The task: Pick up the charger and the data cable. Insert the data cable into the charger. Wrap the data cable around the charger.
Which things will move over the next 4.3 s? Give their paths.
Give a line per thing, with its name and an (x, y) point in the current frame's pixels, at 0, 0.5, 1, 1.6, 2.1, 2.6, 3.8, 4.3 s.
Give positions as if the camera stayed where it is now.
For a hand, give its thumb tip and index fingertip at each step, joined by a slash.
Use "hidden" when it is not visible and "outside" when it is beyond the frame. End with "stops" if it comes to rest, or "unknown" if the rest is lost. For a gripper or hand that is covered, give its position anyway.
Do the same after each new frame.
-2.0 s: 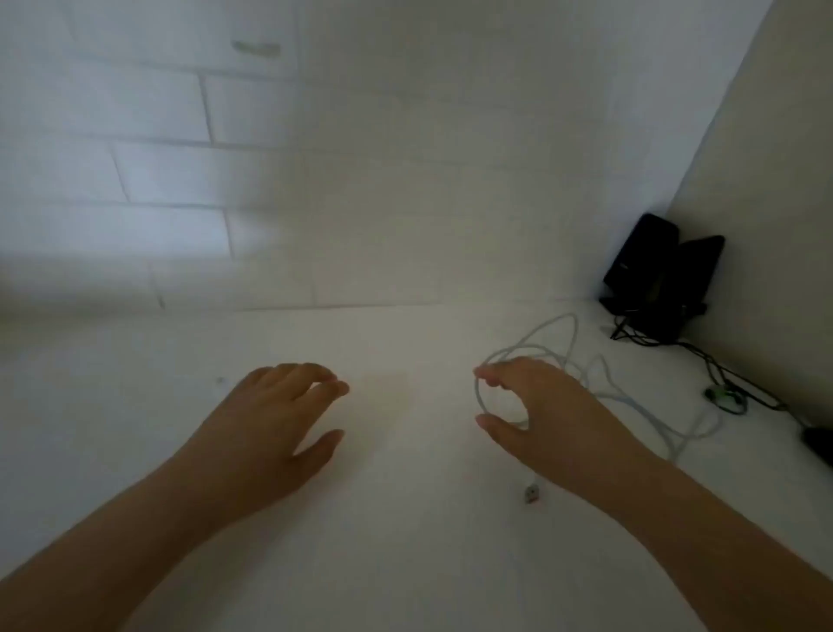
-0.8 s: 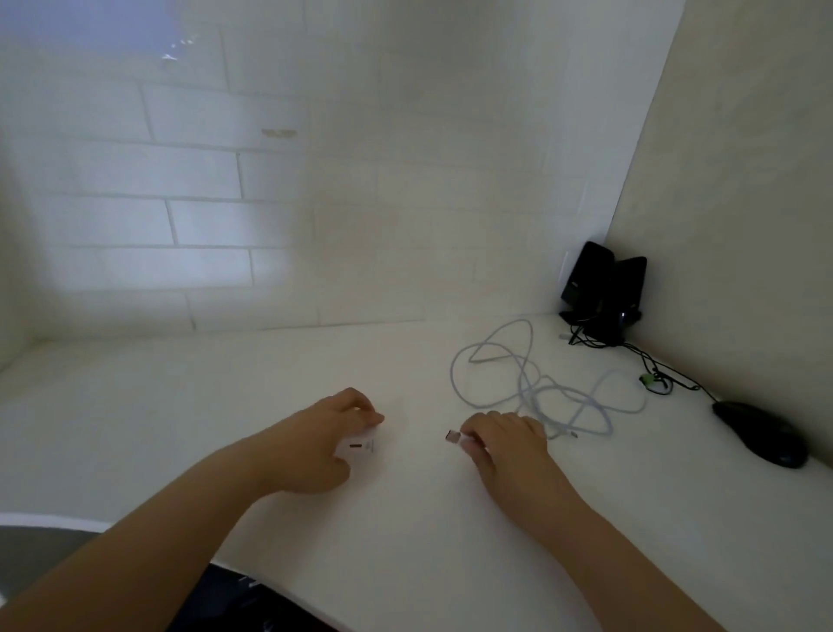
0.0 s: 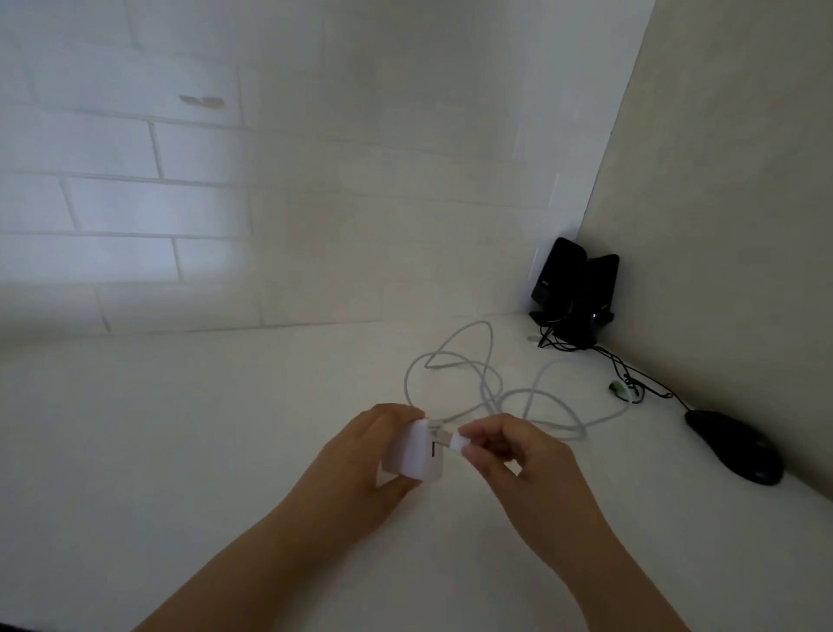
white charger: (414, 451) (403, 461) (402, 468) (402, 396) (399, 403) (400, 422) (397, 387) (372, 323)
white data cable: (498, 394) (502, 403) (498, 402) (505, 395) (522, 385) (478, 444) (485, 430) (457, 421)
left hand: (421, 476)/(429, 418) (413, 488)/(425, 424) (415, 492)/(419, 426) (429, 435)/(408, 359) (398, 386)/(429, 384) (438, 455)/(417, 378) (426, 351)/(429, 376) (367, 269)/(408, 306)
right hand: (461, 449)/(461, 448) (444, 461)/(433, 453) (447, 468)/(450, 473) (427, 440)/(408, 441) (435, 447)/(436, 455) (423, 367)/(432, 389) (404, 463)/(416, 370) (384, 445)/(355, 468)

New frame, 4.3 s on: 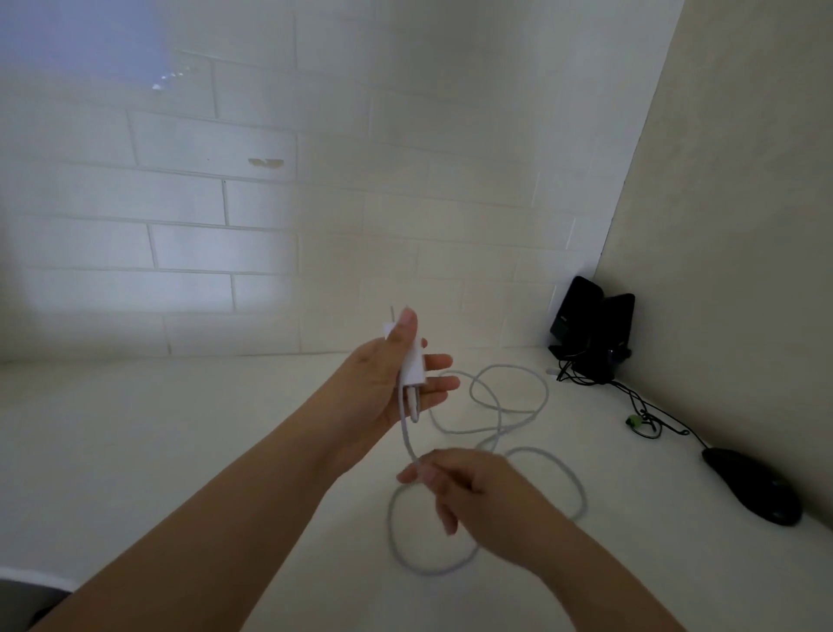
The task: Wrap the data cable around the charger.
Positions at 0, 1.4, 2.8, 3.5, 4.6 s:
white charger: (409, 357) (433, 433) (423, 433) (438, 460) (394, 397)
white data cable: (479, 443) (502, 414) (515, 436) (527, 472) (496, 502)
left hand: (408, 315)/(437, 343) (464, 456)/(453, 456) (455, 455)/(440, 426) (433, 421)/(459, 466) (408, 361)/(428, 399)
right hand: (416, 462)/(391, 481) (457, 430)/(446, 407) (461, 414)/(444, 385) (468, 425)/(437, 446) (401, 528)/(375, 534)

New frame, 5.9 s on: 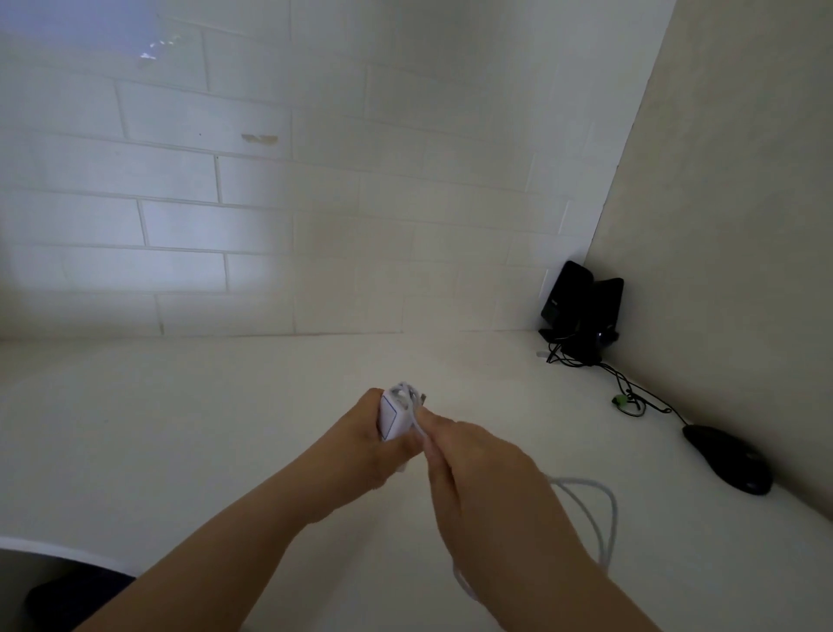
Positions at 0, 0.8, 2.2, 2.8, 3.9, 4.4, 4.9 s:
white charger: (397, 416) (406, 413) (385, 385) (407, 440) (405, 439) (412, 440) (381, 412)
white data cable: (573, 495) (449, 517) (396, 477) (418, 541) (421, 509) (405, 504) (404, 499)
left hand: (438, 421)/(411, 427) (446, 426)/(419, 415) (387, 337)/(426, 384) (440, 423)/(437, 449) (450, 474)/(428, 432) (422, 415)/(443, 448) (417, 410)/(416, 415)
right hand: (423, 432)/(398, 402) (456, 398)/(427, 389) (407, 497)/(384, 528) (407, 482)/(448, 504) (433, 420)/(407, 378) (402, 464)/(391, 423) (438, 535)/(392, 473)

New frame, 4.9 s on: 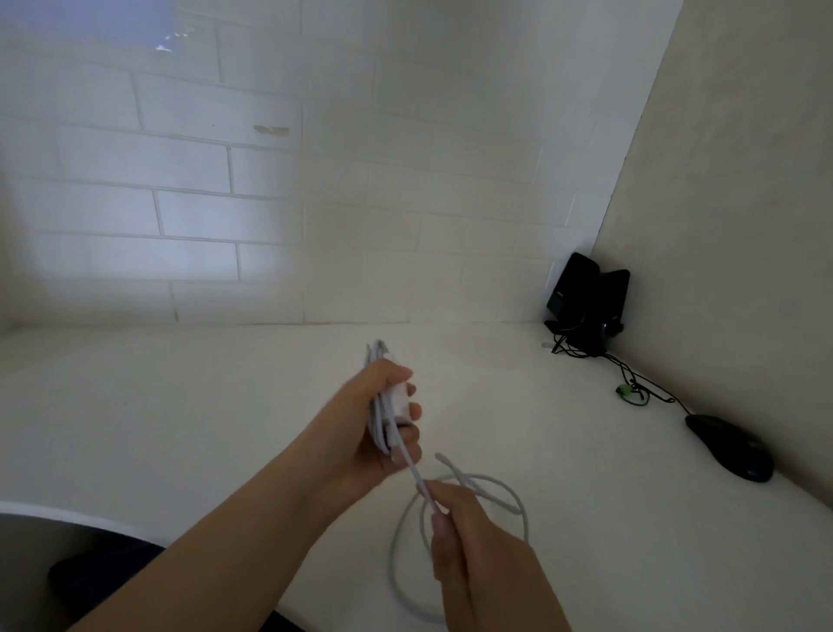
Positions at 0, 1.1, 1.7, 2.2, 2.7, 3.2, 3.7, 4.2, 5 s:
white charger: (392, 391) (418, 469) (417, 439) (407, 443) (395, 419) (406, 443) (396, 471) (396, 455) (377, 363)
white data cable: (414, 472) (455, 476) (430, 458) (409, 454) (394, 465) (404, 492) (420, 464) (401, 476) (378, 390)
left hand: (426, 389)/(425, 395) (451, 520)/(431, 456) (469, 443)/(443, 443) (420, 391)/(424, 439) (433, 405)/(420, 420) (422, 417)/(443, 447) (437, 506)/(445, 435) (453, 441)/(430, 461) (401, 321)/(405, 339)
right hand: (446, 502)/(402, 448) (442, 416)/(466, 430) (445, 410)/(438, 403) (425, 464)/(387, 411) outside (421, 469)/(422, 491) (456, 414)/(480, 422) (434, 408)/(409, 420) (416, 463)/(377, 425)

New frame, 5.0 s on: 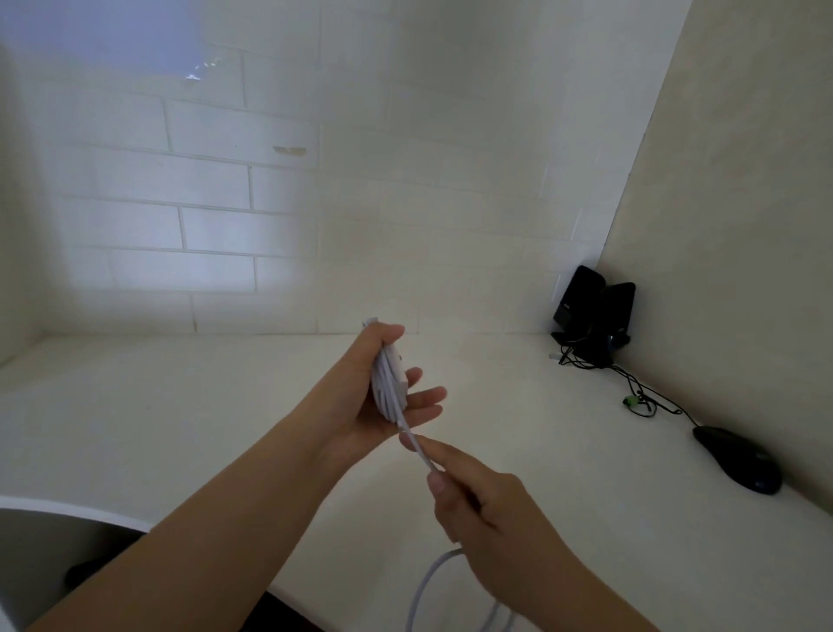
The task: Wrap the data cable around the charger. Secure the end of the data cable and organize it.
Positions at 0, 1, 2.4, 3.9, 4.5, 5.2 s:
white charger: (392, 371) (428, 452) (394, 423) (413, 452) (394, 466) (410, 472)
white data cable: (393, 397) (444, 456) (394, 437) (428, 450) (399, 472) (426, 477)
left hand: (415, 333)/(417, 349) (452, 500)/(444, 435) (427, 397)/(415, 420) (444, 499)/(432, 437) (448, 447)/(440, 446) (416, 441)/(443, 445)
right hand: (430, 467)/(393, 430) (458, 391)/(479, 412) (443, 540)/(401, 485) (446, 423)/(425, 416) (435, 501)/(421, 447) (407, 515)/(428, 489)

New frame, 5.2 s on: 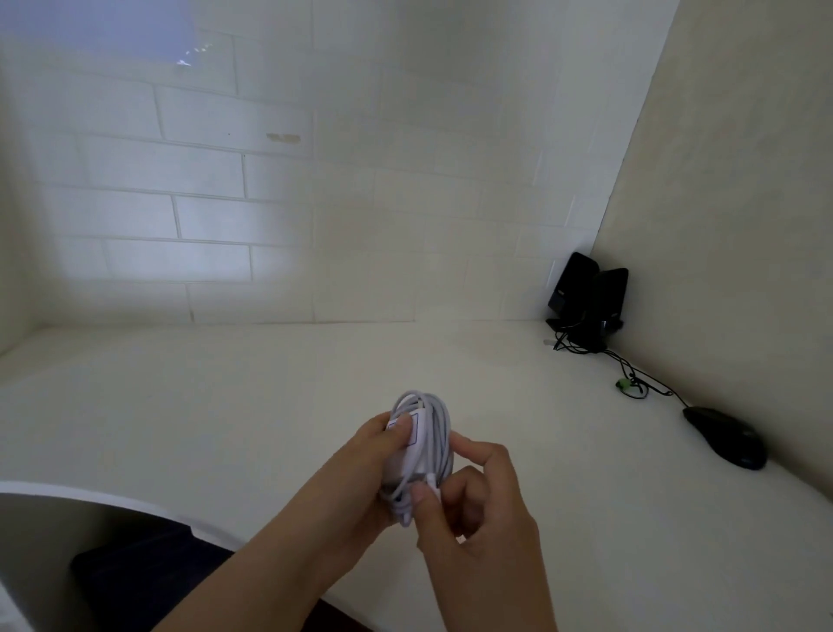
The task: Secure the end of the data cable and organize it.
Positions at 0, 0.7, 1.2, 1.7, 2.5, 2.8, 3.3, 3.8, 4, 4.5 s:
white charger: (407, 450) (385, 439) (386, 455) (392, 452) (401, 432) (403, 430) (405, 412) (400, 410) (402, 414) (403, 422)
white data cable: (423, 453) (402, 440) (399, 453) (402, 448) (405, 424) (405, 420) (408, 407) (404, 401) (406, 406) (408, 412)
left hand: (414, 420)/(439, 424) (423, 432)/(392, 400) (380, 425)/(387, 404) (387, 412)/(393, 413) (382, 387)/(384, 370) (385, 388)/(385, 368) (384, 368)/(390, 366) (381, 368)/(379, 355) (385, 373)/(377, 353) (387, 377)/(387, 359)
right hand: (405, 489)/(425, 462) (430, 483)/(443, 489) (443, 481)/(446, 513) (441, 460)/(435, 468) (421, 432)/(436, 445) (418, 435)/(435, 442) (417, 410)/(438, 425) (418, 411)/(397, 410) (422, 414)/(408, 401) (431, 412)/(418, 403)

